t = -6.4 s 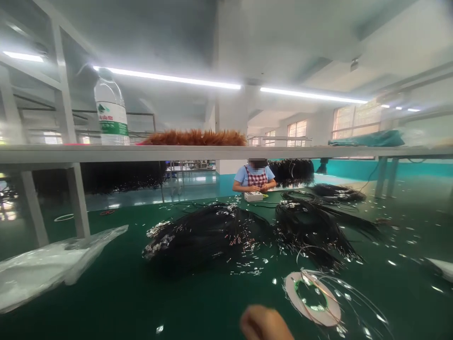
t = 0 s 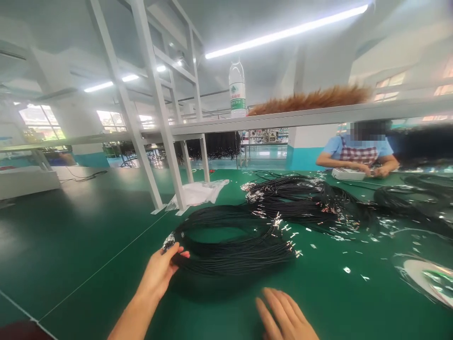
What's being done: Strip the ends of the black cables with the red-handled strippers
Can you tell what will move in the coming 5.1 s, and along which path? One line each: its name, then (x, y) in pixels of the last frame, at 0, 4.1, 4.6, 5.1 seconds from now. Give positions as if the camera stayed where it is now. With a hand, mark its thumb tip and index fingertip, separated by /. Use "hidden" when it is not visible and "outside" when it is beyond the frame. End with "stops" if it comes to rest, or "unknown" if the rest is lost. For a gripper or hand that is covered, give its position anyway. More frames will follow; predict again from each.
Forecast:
bundle of black cables: (230, 250) (220, 282) (233, 282) (241, 283)
left hand: (182, 244)/(182, 246) outside (211, 314)/(214, 320) (203, 299)/(210, 304)

